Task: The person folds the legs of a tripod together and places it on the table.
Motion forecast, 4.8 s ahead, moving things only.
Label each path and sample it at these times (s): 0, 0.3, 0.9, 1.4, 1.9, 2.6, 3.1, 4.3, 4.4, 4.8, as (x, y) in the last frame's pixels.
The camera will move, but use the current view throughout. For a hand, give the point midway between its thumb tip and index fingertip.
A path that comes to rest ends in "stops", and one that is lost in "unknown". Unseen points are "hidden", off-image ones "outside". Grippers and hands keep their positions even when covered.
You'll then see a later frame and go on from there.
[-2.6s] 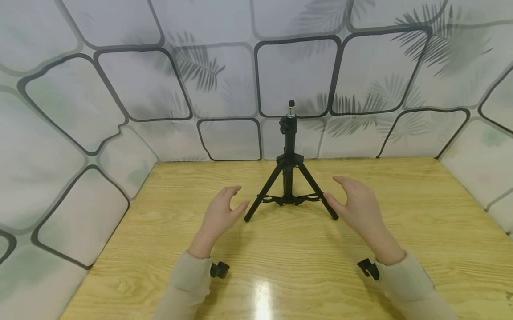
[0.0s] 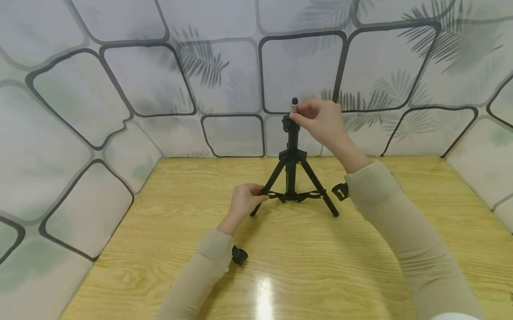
left hand: (267, 193) (268, 192) (271, 189) (273, 187) (274, 186) (277, 183) (279, 182) (285, 179) stops

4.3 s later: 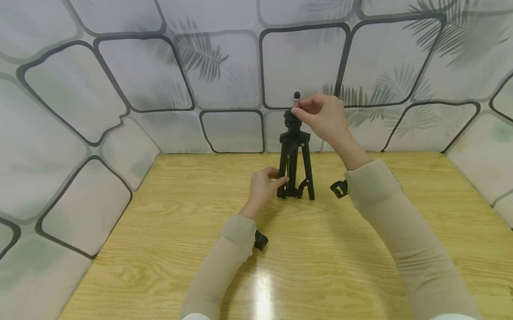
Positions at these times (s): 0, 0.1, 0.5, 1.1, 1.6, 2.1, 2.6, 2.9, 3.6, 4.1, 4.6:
right hand: (294, 110) (295, 110) (295, 110) (296, 108) (307, 138) (306, 170) (307, 178) (306, 177) (303, 175) stops

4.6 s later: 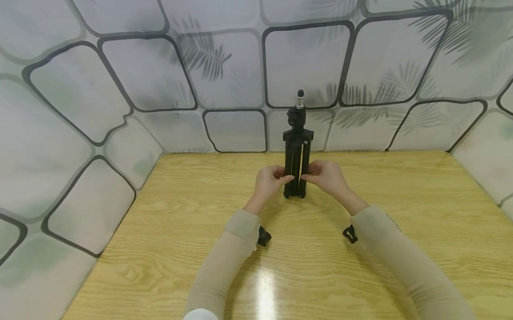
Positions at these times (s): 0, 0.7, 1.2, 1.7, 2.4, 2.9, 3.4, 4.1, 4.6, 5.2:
left hand: (291, 174) (288, 172) (287, 170) (288, 168) (281, 171) (284, 177) stops
right hand: (303, 174) (312, 170) (312, 169) (308, 171) (307, 176) (306, 180) (305, 179) (300, 177) (302, 188) (299, 196)

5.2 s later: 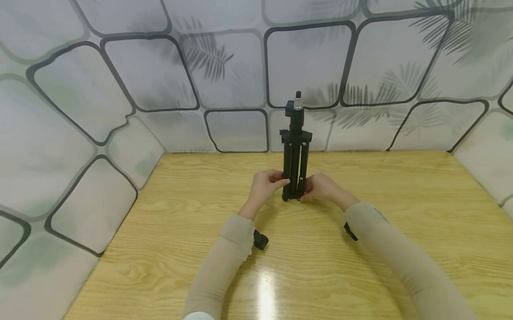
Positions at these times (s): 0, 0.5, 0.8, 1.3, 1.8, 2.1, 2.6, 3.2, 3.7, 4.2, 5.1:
black folding tripod: (296, 152) (296, 152) (295, 152) (296, 152) (296, 152) (293, 153) (287, 153) (294, 174) (297, 182) (296, 185) (296, 187)
left hand: (288, 177) (287, 177) (283, 165) (286, 120) (299, 99) (296, 99) (247, 116) (238, 166) (240, 182) (240, 187) (240, 190)
right hand: (301, 196) (299, 197) (299, 197) (300, 197) (300, 197) (300, 198) (323, 182) (341, 175) (340, 178) (339, 182) (338, 185)

